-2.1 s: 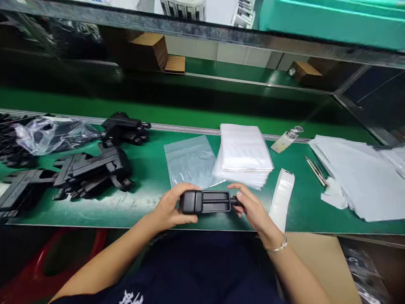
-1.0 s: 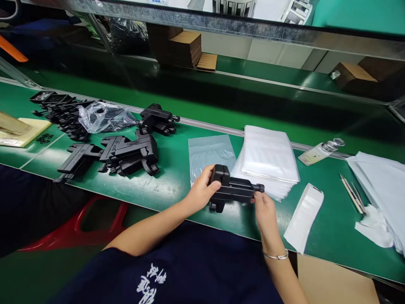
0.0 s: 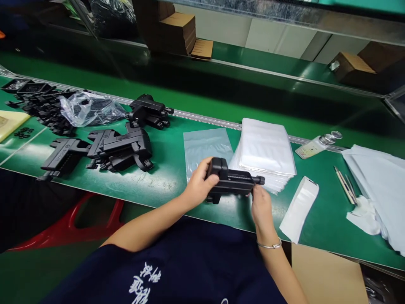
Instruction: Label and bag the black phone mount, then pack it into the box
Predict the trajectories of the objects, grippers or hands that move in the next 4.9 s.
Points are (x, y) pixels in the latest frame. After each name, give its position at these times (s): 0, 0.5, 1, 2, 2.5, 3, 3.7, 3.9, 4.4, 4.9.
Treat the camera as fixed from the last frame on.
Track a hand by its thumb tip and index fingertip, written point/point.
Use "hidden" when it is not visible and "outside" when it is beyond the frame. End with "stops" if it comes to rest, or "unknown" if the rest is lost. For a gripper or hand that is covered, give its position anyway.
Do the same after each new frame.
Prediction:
black phone mount: (229, 181) (223, 172) (244, 196) (236, 188) (219, 192) (218, 183) (217, 171) stops
white strip of barcode labels: (299, 209) (299, 209) (299, 209) (299, 209) (299, 209) (295, 211) (267, 223) (268, 225) (263, 220) (254, 223)
left hand: (218, 174)/(217, 161) (205, 153)/(215, 161) (237, 188)/(240, 162) (216, 178)/(225, 181) (218, 166)/(227, 170) unknown
right hand: (258, 185)/(247, 194) (247, 205)/(250, 180) (243, 202)/(240, 185) (256, 189)/(250, 188) (228, 205)/(235, 180) (326, 193)/(322, 188) (288, 203)/(287, 202) (292, 201)/(284, 210) (283, 202)/(283, 196) (273, 212)/(266, 210)

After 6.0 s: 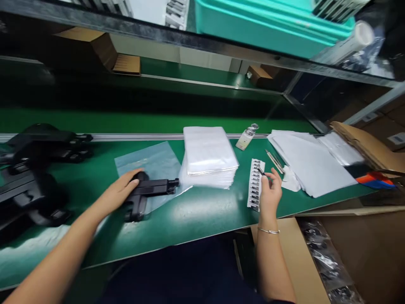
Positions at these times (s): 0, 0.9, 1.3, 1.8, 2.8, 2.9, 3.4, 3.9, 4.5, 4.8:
black phone mount: (147, 189) (164, 206) (162, 207) (161, 207) (169, 203) (169, 203) (168, 205) (160, 197) (192, 184) (191, 185)
small barcode sticker: (261, 172) (178, 206) (177, 207) (177, 207) (179, 206) (180, 206) (177, 207) (174, 201) (199, 187) (199, 188)
clear plastic bag: (150, 173) (150, 173) (150, 173) (150, 173) (150, 173) (150, 173) (150, 173) (148, 173) (156, 207) (155, 208)
left hand: (140, 177)/(144, 170) (164, 203)/(169, 190) (164, 203)/(170, 190) (165, 203)/(170, 189) (168, 221)/(175, 218) (170, 220)/(177, 217) (167, 217)/(173, 211) (156, 204)/(160, 189) (142, 253)/(158, 240) (133, 246)/(147, 238)
right hand: (262, 177)/(262, 174) (180, 199)/(185, 204) (178, 199)/(184, 203) (178, 199)/(183, 204) (194, 200)/(189, 191) (194, 200)/(189, 191) (193, 202)/(187, 191) (190, 203)/(183, 191) (211, 194)/(219, 176) (211, 194)/(219, 176)

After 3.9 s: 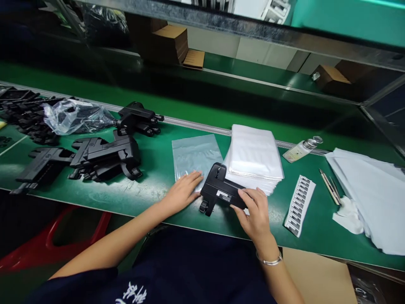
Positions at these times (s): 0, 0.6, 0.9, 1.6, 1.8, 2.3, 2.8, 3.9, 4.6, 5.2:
black phone mount: (221, 190) (252, 187) (250, 187) (244, 187) (243, 188) (227, 198) (209, 210) (198, 184) (205, 213) (215, 207)
small barcode sticker: (223, 196) (253, 191) (253, 192) hidden hidden hidden (215, 203) hidden hidden hidden
clear plastic bag: (196, 160) (197, 192) (198, 194) (198, 181) (199, 187) (202, 177) (202, 186) (194, 184) (211, 201) (219, 197)
left hand: (198, 190)/(204, 178) (181, 227)/(194, 222) (178, 219)/(189, 217) (194, 194)/(190, 197) (196, 193)/(191, 195) (197, 190)/(199, 193) (193, 196)/(194, 202) (238, 222)/(250, 218) (217, 212)/(236, 196) (215, 207)/(214, 167)
right hand: (235, 203)/(237, 190) (261, 203)/(282, 189) (261, 203)/(279, 188) (260, 193)/(254, 185) (258, 195)/(250, 186) unknown

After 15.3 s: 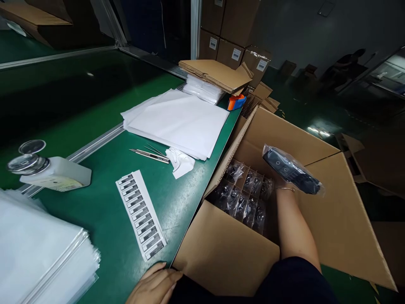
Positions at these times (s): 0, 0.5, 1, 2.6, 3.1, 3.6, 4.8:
black phone mount: hidden (256, 171) (246, 176) (269, 168) (268, 171) (268, 175) (249, 179)
clear plastic bag: hidden (255, 171) (246, 176) (269, 168) (269, 172) (270, 176) (249, 179)

